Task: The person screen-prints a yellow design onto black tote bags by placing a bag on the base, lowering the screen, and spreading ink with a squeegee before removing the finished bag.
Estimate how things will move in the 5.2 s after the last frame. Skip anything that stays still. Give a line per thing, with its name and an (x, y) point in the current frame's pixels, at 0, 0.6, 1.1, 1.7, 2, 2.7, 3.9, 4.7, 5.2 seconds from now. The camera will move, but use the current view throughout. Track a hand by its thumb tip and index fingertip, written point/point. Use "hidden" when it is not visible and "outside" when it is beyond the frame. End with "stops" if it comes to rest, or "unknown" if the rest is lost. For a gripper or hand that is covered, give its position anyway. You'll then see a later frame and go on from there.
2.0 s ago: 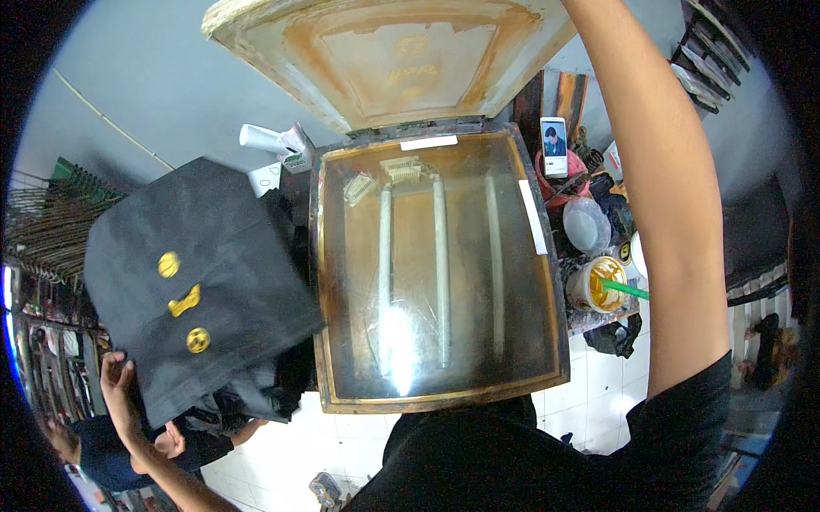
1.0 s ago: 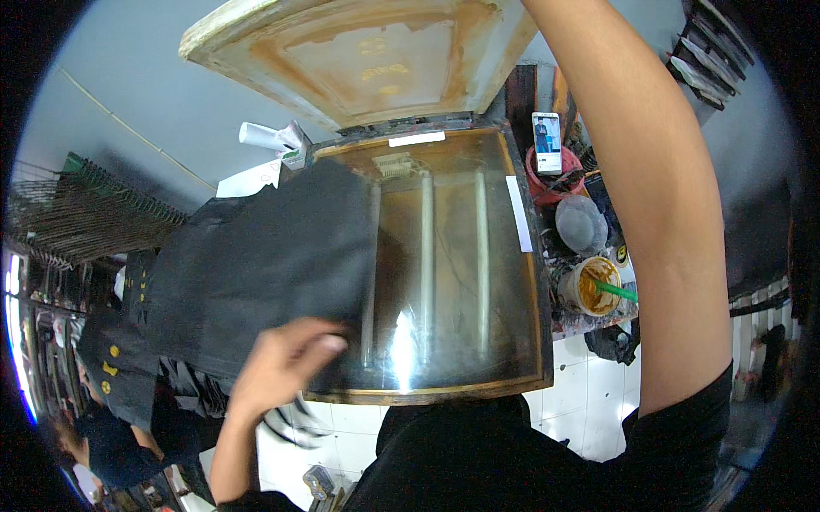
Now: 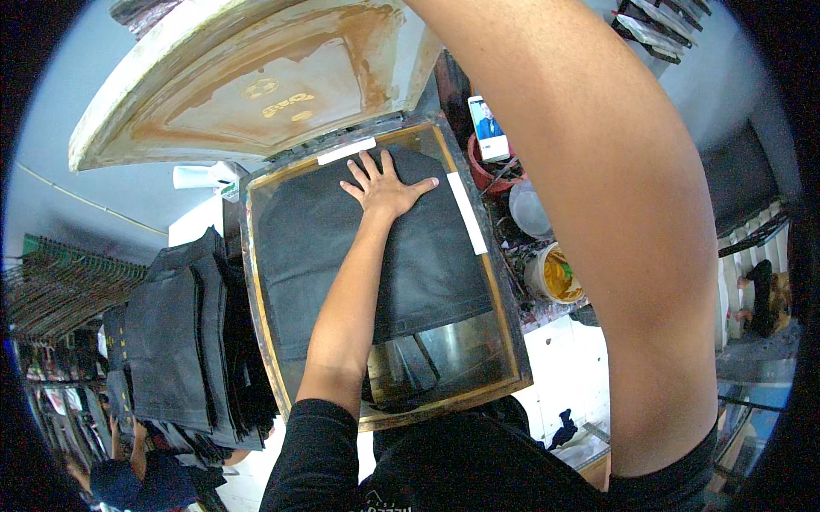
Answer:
wooden screen-printing frame: (269, 90) (250, 101) (351, 251) (357, 250) (361, 252) (343, 262) (304, 273) (272, 90) (272, 90)
squeegee: (143, 15) (142, 27) (334, 308) (388, 328) (339, 205) (319, 209) (302, 302) hidden hidden
black tote bag: (372, 252) (362, 249) hidden hidden hidden hidden hidden (277, 285) (135, 391)
left hand: (437, 186)/(380, 152) (424, 166)/(366, 140) (323, 380)/(333, 385) (351, 378)/(351, 393) (347, 384)/(350, 394) (298, 227)/(288, 208) (285, 370)/(170, 351) (180, 324)/(178, 324) (152, 375)/(133, 361)
right hand: outside outside (373, 317)/(368, 292) (428, 322)/(409, 309) (363, 199)/(352, 182) (343, 209)/(348, 187) (359, 307)/(345, 290) outside outside

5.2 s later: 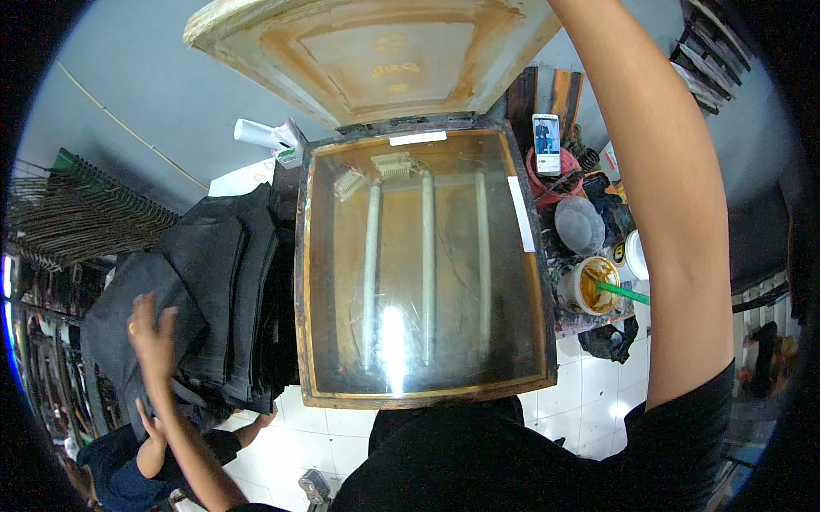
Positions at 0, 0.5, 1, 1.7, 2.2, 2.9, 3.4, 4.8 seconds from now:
wooden screen-printing frame: (387, 58) (385, 56) (390, 55) (389, 56) (384, 59) (418, 226) stops
squeegee: hidden hidden hidden outside outside (407, 268) (387, 225) (410, 310)
black tote bag: (208, 275) (205, 279) (412, 263) (422, 235) (425, 227) hidden hidden hidden
left hand: (167, 314)/(150, 296) (250, 307)/(245, 296) (469, 239)/(442, 205) (492, 182)/(441, 144) (483, 154)/(433, 123) (382, 349)/(382, 364) (385, 351)/(381, 373) (396, 328)/(390, 304)
right hand: outside outside outside outside outside (430, 277)/(428, 257) (418, 233)/(413, 221) (443, 312)/(444, 300)

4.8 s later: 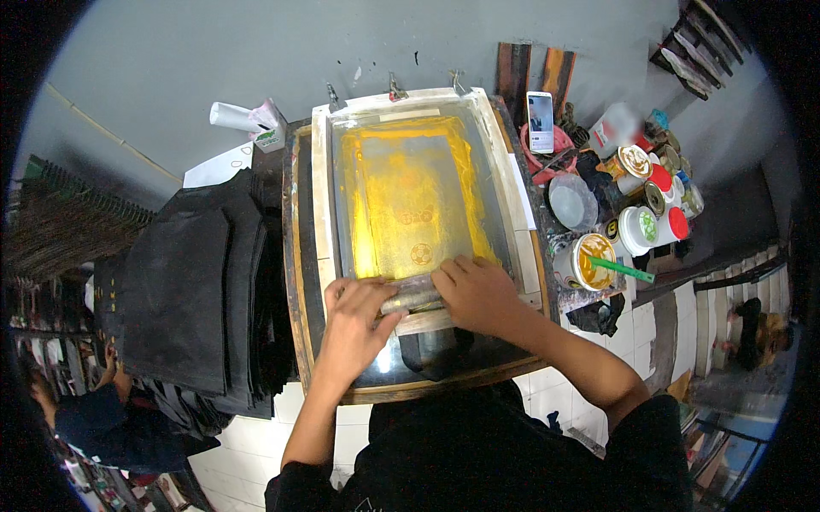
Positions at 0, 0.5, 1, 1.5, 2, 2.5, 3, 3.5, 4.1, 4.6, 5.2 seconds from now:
wooden screen-printing frame: (416, 211) (428, 181) (388, 35) (381, 31) (383, 28) (382, 30) (383, 28) (391, 28) (432, 62) (414, 208) (416, 210)
squeegee: (415, 296) (424, 236) outside hidden hidden hidden outside outside outside (417, 259) (399, 188)
black tote bag: hidden hidden (413, 213) (200, 277) (150, 349) (150, 349) (150, 349) hidden hidden hidden hidden
black tote bag: (176, 298) (176, 298) (176, 298) (185, 283) (194, 268) (293, 262) (396, 241) (416, 215) (460, 203) hidden hidden
left hand: (402, 315)/(394, 290) (361, 319)/(226, 275) (324, 245)/(308, 251) (116, 337)/(109, 343) (233, 321)/(209, 304) (392, 323)/(377, 278) (469, 181)/(431, 141) (489, 158)/(436, 122) (402, 121)/(405, 109) (386, 337)/(386, 351) (388, 342)/(387, 355)
right hand: (448, 295)/(450, 283) (492, 247)/(475, 218) outside outside outside outside outside outside outside (445, 257)/(440, 237) (427, 182)/(421, 169)

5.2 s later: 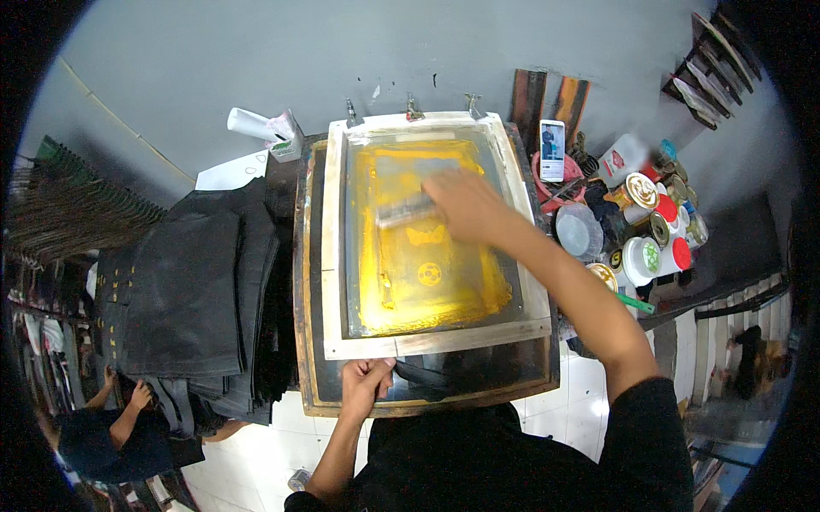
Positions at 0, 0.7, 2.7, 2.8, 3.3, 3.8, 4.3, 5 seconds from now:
wooden screen-printing frame: (427, 233) (425, 234) (422, 54) (429, 56) (422, 46) (422, 55) (416, 55) (426, 49)
squeegee: (413, 210) (403, 184) hidden hidden hidden hidden hidden outside
black tote bag: hidden hidden (393, 242) (378, 245) (154, 340) (154, 340) (154, 340) hidden
black tote bag: (182, 294) (182, 294) (182, 294) (182, 294) (182, 294) (252, 300) (416, 273) (439, 230)
left hand: (391, 359)/(389, 372) (372, 229)/(368, 215) (285, 259)/(269, 251) (261, 264)/(247, 256) (128, 339)/(112, 327) (298, 352)/(302, 351) (466, 228)/(440, 192) (498, 182)/(453, 142)
right hand: (440, 206)/(435, 193) (421, 190)/(426, 171) outside outside outside outside outside outside

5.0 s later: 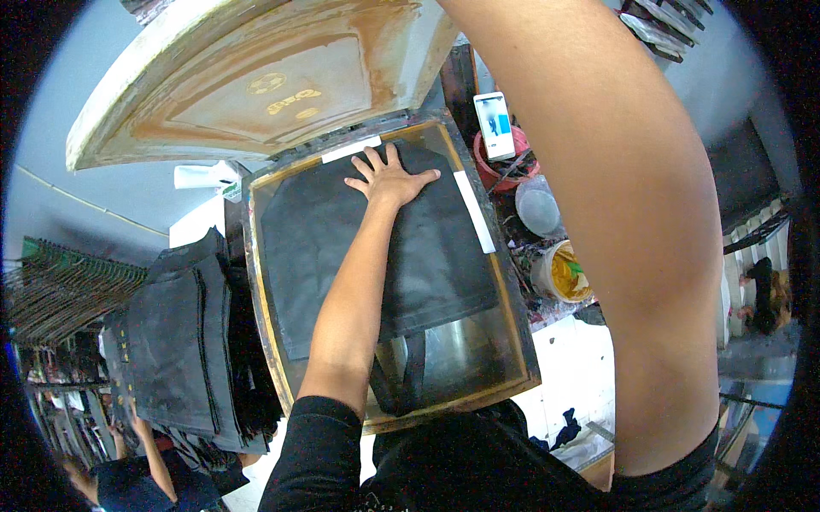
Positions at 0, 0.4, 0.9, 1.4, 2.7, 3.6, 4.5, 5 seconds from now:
wooden screen-printing frame: (275, 84) (256, 106) (365, 247) (369, 251) (360, 257) (329, 247) (289, 80) (306, 73)
squeegee: (147, 9) (145, 29) (370, 310) (362, 337) (341, 264) (288, 274) hidden hidden
black tote bag: (378, 246) (370, 250) hidden hidden hidden hidden (185, 324) (133, 406)
left hand: (438, 176)/(384, 145) (410, 152)/(373, 133) (348, 378)/(356, 387) (361, 378)/(365, 395) (332, 280)/(320, 261) (243, 353)/(187, 321) (131, 404)/(131, 408) (206, 374)/(182, 362)
right hand: outside outside (389, 318)/(379, 302) (390, 331)/(385, 322) (366, 267)/(370, 248) (349, 272)/(319, 245) outside outside

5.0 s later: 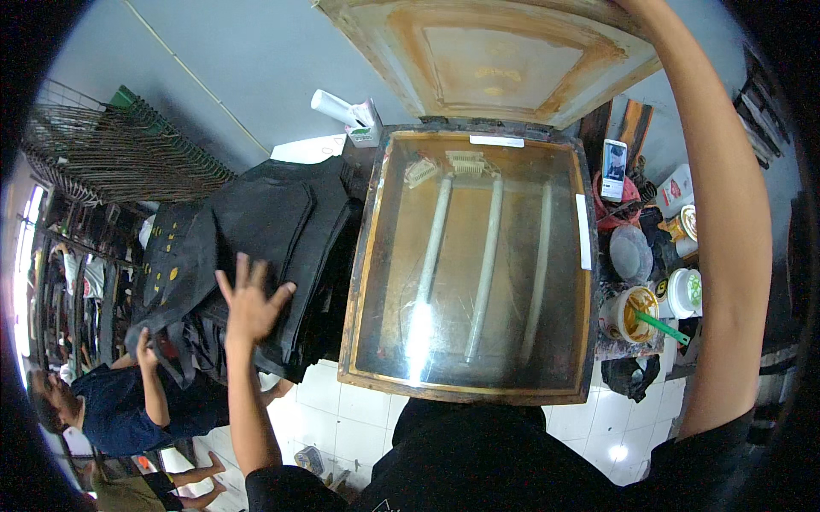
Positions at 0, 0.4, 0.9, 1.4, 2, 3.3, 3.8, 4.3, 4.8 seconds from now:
wooden screen-printing frame: (500, 61) (495, 62) (476, 61) (468, 59) (458, 61) (485, 230) stops
squeegee: hidden hidden hidden outside outside (476, 208) (471, 155) (468, 215) (477, 305)
black tote bag: (259, 243) (272, 245) (487, 255) (494, 233) (496, 226) hidden hidden hidden hidden
left hand: (275, 282)/(253, 263) (316, 288)/(317, 287) (534, 239)/(528, 215) (555, 201)/(518, 154) (558, 172)/(516, 138) (436, 342)/(431, 361) (413, 346)/(431, 350) (451, 224)/(448, 206) (433, 337)/(416, 286)
right hand: outside outside outside outside outside (502, 211)/(498, 195) (487, 161)/(491, 143) (488, 226)/(495, 211) (495, 320)/(491, 308)

